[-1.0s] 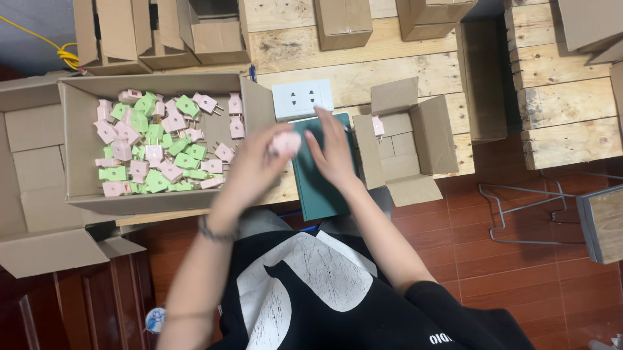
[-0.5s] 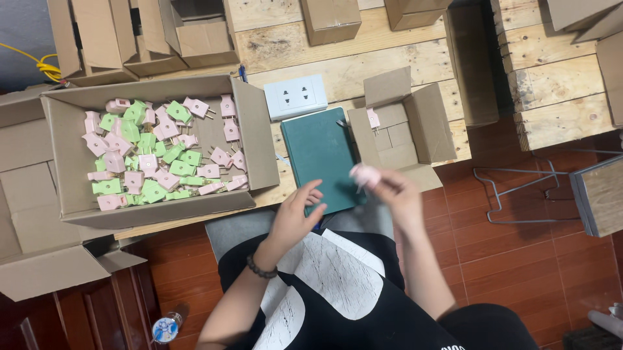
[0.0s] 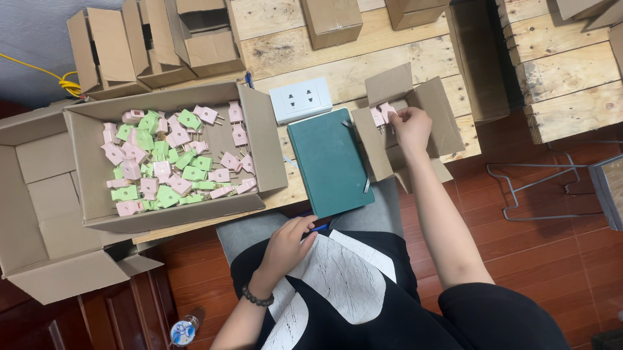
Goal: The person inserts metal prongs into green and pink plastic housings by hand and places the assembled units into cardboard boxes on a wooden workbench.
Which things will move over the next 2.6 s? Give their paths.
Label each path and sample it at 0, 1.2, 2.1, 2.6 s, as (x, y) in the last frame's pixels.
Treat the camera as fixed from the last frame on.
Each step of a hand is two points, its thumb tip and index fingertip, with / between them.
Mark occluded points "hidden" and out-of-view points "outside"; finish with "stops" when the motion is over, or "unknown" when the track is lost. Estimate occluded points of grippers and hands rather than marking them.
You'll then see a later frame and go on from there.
pink plastic plug: (387, 112) (389, 127) stops
pink plastic plug: (239, 135) hidden (339, 240) (345, 244)
left hand: (314, 234)/(317, 218) (244, 138)/(234, 140) (333, 264)/(331, 243) (331, 258)/(332, 245)
right hand: (390, 116)/(395, 117) (461, 224)/(457, 219) (344, 253)/(351, 229) (358, 256)/(371, 233)

